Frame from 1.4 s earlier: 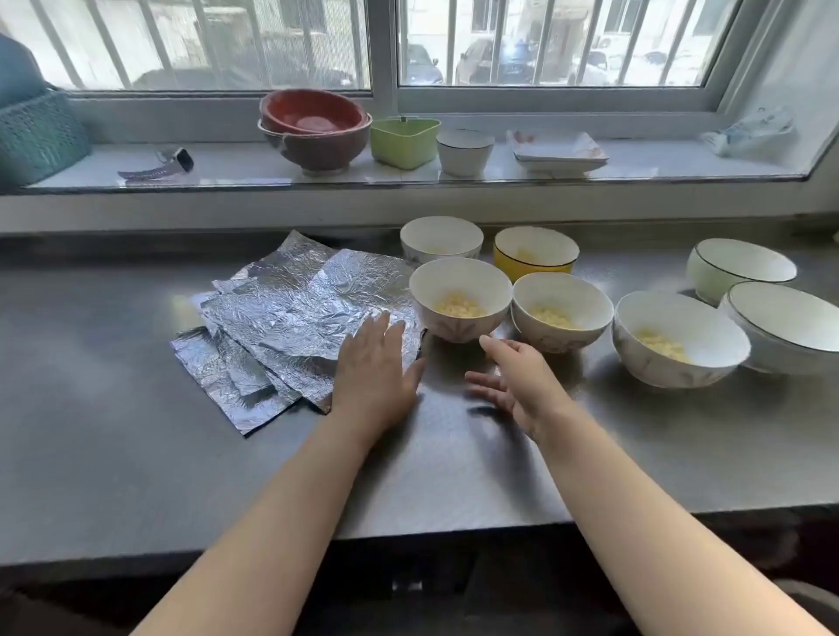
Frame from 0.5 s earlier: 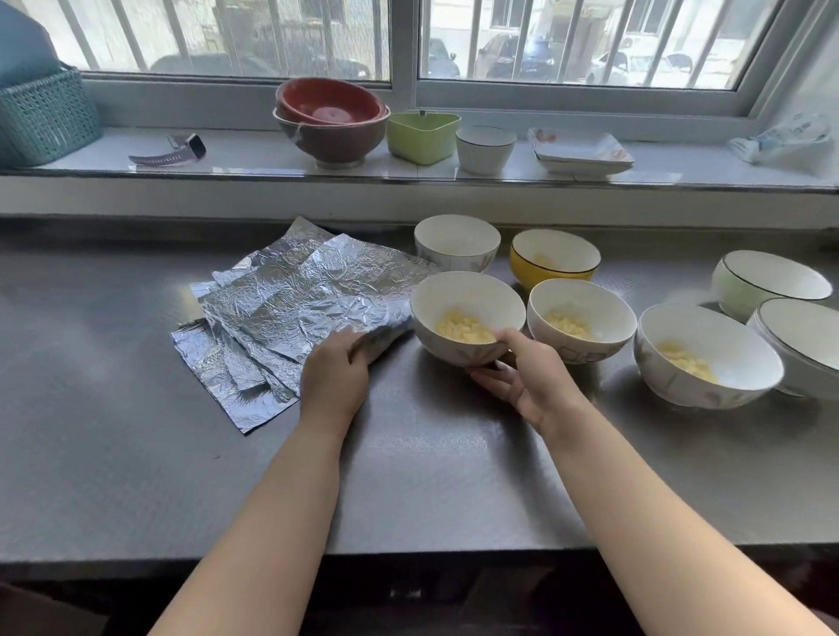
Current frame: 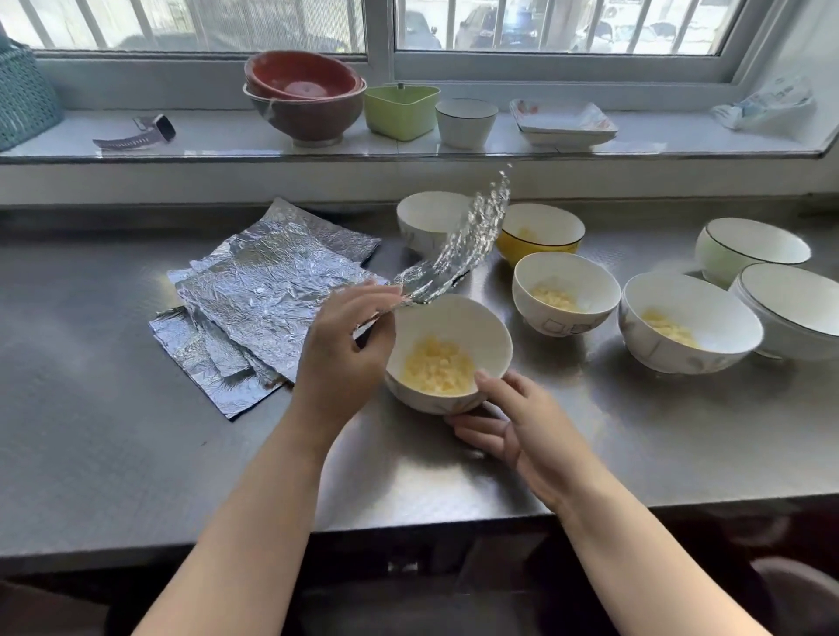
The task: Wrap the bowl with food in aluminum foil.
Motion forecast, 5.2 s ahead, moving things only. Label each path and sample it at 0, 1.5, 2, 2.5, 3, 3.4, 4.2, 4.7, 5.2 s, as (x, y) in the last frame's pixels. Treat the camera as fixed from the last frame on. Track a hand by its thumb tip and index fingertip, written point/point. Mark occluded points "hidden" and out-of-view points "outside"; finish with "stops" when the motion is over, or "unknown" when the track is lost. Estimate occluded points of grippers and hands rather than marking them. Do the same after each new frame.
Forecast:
white patterned bowl with yellow food: (446, 355) hidden hidden hidden hidden (445, 371) (439, 366) (438, 367) (441, 376)
aluminum foil sheet: (456, 252) (447, 347) (436, 350) (439, 351) (441, 355) (445, 358) (440, 352) (438, 354) (444, 362)
left hand: (385, 317)/(401, 301) (449, 353)/(433, 305) (430, 342)/(426, 298) (436, 331)/(429, 289) (461, 366)/(433, 293) (440, 412)/(432, 300) (410, 425)/(394, 305) (408, 423)/(373, 313) (449, 310)/(460, 293)
right hand: (474, 372)/(467, 371) (446, 322)/(440, 283) (441, 338)/(440, 299) (438, 333)/(446, 293) (437, 402)/(430, 294) (474, 428)/(445, 297) (481, 433)/(487, 310) (488, 437)/(500, 306) (463, 323)/(468, 287)

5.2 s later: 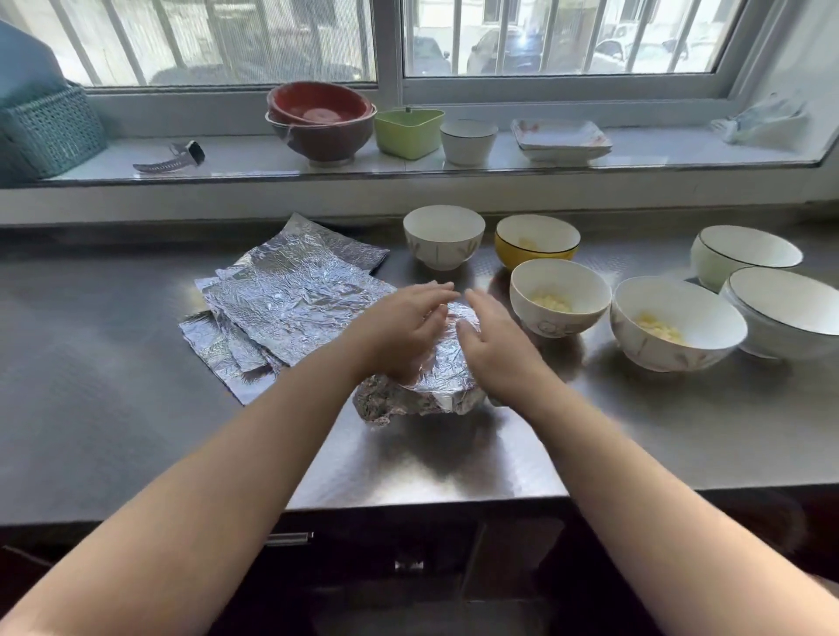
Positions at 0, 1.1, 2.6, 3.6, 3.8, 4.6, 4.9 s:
white patterned bowl with yellow food: (439, 370) (457, 372) (445, 367) stops
aluminum foil sheet: (442, 357) (457, 364) (445, 358) stops
left hand: (446, 309)/(458, 295) (440, 330)/(431, 294) (429, 305)/(439, 301) (432, 346)/(420, 301) (442, 372)/(410, 307) (450, 412)/(408, 304) (453, 412)/(407, 306)
right hand: (459, 321)/(465, 289) (443, 299)/(443, 304) (458, 303)/(464, 330) (457, 302)/(460, 330) (458, 302)/(459, 326) (476, 314)/(456, 321) (473, 313)/(474, 332)

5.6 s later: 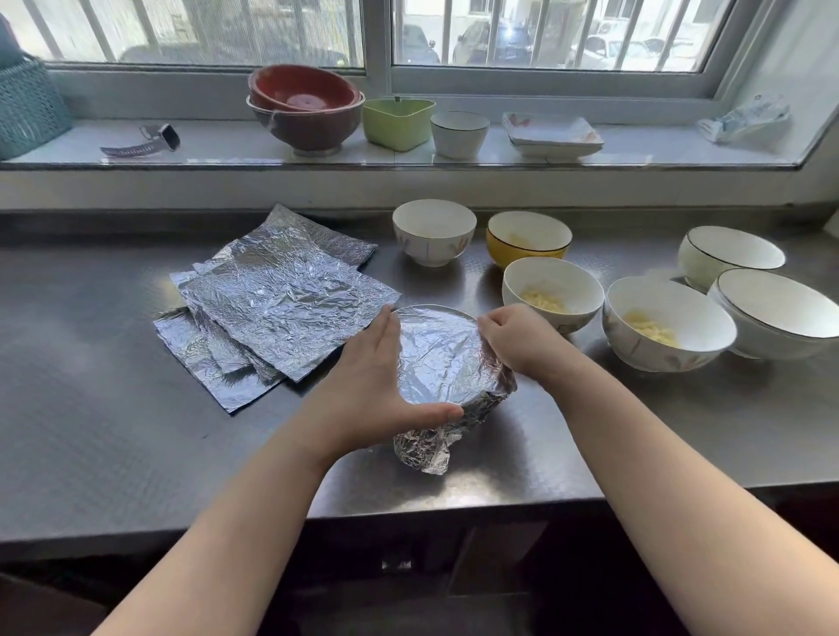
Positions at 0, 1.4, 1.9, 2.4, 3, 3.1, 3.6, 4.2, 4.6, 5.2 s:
white patterned bowl with yellow food: (442, 370) (454, 372) (459, 373) (460, 376) (461, 378) (462, 379) (462, 377) (465, 379) (472, 397) (472, 403)
aluminum foil sheet: (440, 359) (451, 364) (458, 364) (459, 367) (460, 369) (460, 369) (461, 368) (464, 370) (474, 383) (476, 368)
left hand: (459, 414)/(394, 306) (466, 381)/(414, 299) (476, 414)/(435, 311) (475, 424)/(431, 314) (479, 427)/(430, 315) (480, 429)/(431, 315) (479, 424)/(427, 313) (506, 421)/(429, 319) (495, 360)/(468, 302) (493, 378)/(478, 316)
right hand: (480, 315)/(487, 347) (484, 311)/(490, 342) (482, 318)/(489, 350) (482, 318)/(482, 349) (484, 316)/(481, 355) (485, 317)/(484, 360) (496, 327)/(512, 362) (504, 326)/(497, 334) (497, 330)/(495, 328) (509, 332)/(491, 330)

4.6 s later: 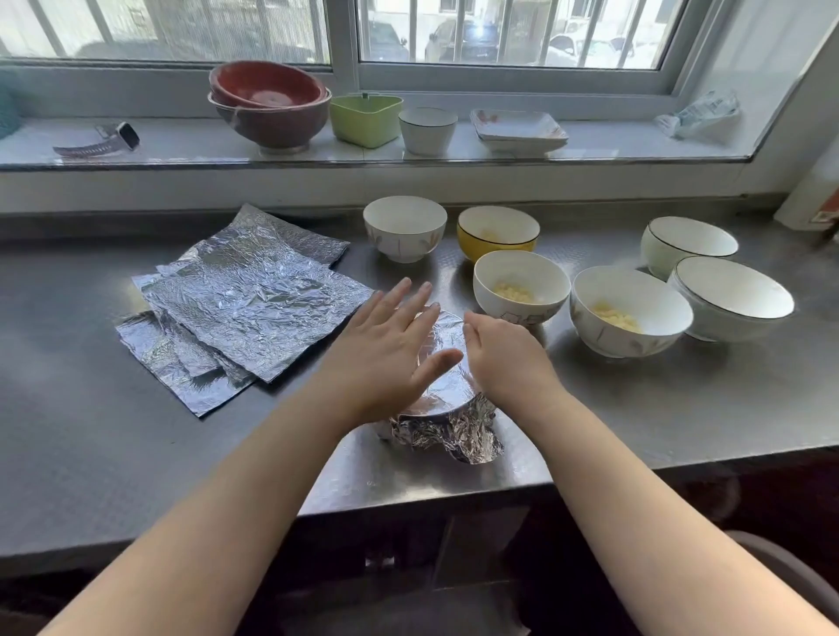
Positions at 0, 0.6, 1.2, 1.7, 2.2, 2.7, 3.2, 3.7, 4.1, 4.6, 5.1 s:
aluminum foil sheet: (446, 375) (448, 361) (449, 361) (454, 360) (445, 360) (449, 359) (446, 360) (451, 361) (453, 365) (458, 369) (451, 366)
left hand: (462, 350)/(438, 295) (462, 368)/(448, 309) (460, 366)/(448, 310) (462, 372)/(448, 311) (462, 372)/(437, 303) (464, 372)/(437, 303) (462, 372)/(437, 304) (464, 372)/(437, 304) (440, 354)/(436, 303) (441, 351)/(422, 305) (440, 348)/(420, 305)
right hand: (467, 321)/(466, 320) (479, 323)/(462, 323) (480, 335)/(452, 325) (481, 315)/(456, 309) (449, 320)/(425, 325) (449, 302)/(437, 337) (450, 312)/(428, 330) (470, 297)/(453, 335) (472, 327)/(465, 360) (471, 319)/(468, 336) (469, 331)/(470, 317)

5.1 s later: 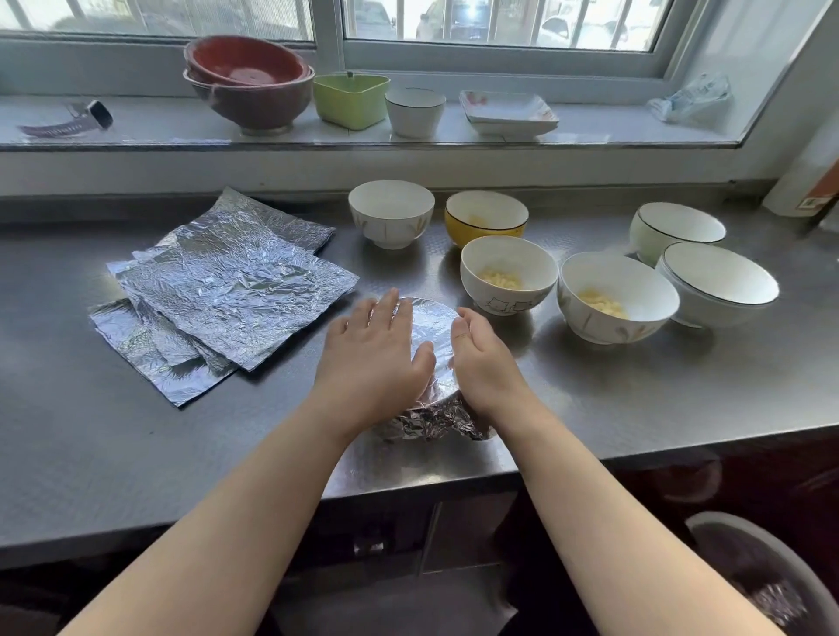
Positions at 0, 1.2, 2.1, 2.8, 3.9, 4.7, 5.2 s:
white patterned bowl with yellow food: (435, 375) (412, 371) (414, 370) stops
aluminum foil sheet: (437, 353) (412, 356) stops
left hand: (424, 335)/(405, 291) (376, 308)/(392, 294) (358, 320)/(383, 304) (356, 326)/(377, 304) (355, 333)/(378, 313) (362, 316)/(376, 304) (362, 330)/(379, 310)
right hand: (454, 318)/(456, 304) (452, 323)/(452, 302) (458, 304)/(438, 300) (472, 317)/(459, 296) (471, 328)/(456, 311) (467, 321)/(461, 296) (461, 334)/(436, 340)

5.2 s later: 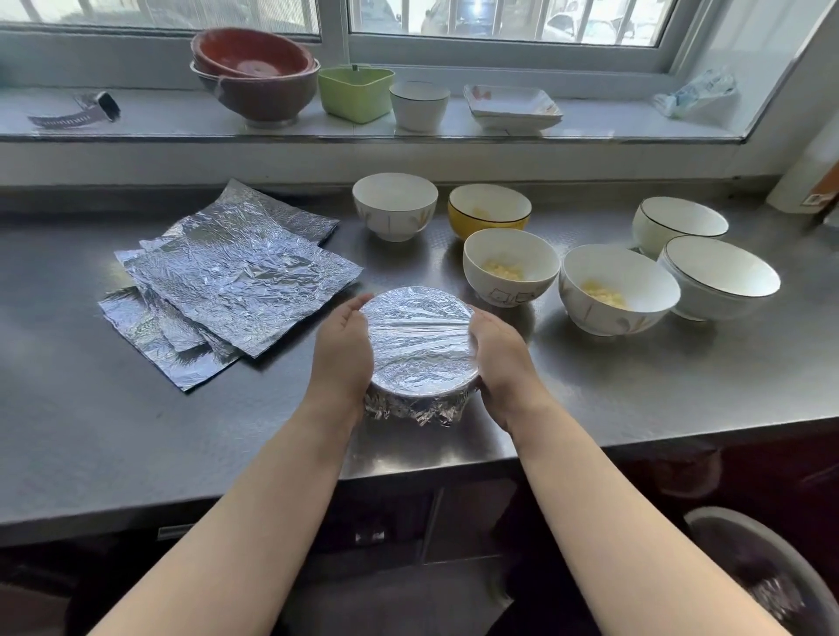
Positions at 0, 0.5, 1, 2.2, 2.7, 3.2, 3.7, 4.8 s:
white patterned bowl with yellow food: (419, 355) (428, 355) (429, 358) (436, 362) (441, 365) (449, 365) stops
aluminum foil sheet: (419, 341) (428, 342) (429, 343) (434, 347) (441, 350) (449, 353) stops
left hand: (365, 318)/(382, 298) (361, 307)/(367, 287) (366, 327)/(383, 296) (371, 330)/(368, 291) (414, 307)/(418, 286) (447, 326)/(419, 301) (441, 434)/(423, 298) (457, 431)/(421, 297)
right hand: (462, 323)/(438, 329) (479, 297)/(462, 299) (479, 318)/(475, 335) (482, 294)/(481, 324) (485, 301)/(478, 332) (473, 312)/(461, 324) (476, 298)/(454, 333) (495, 322)/(480, 333)

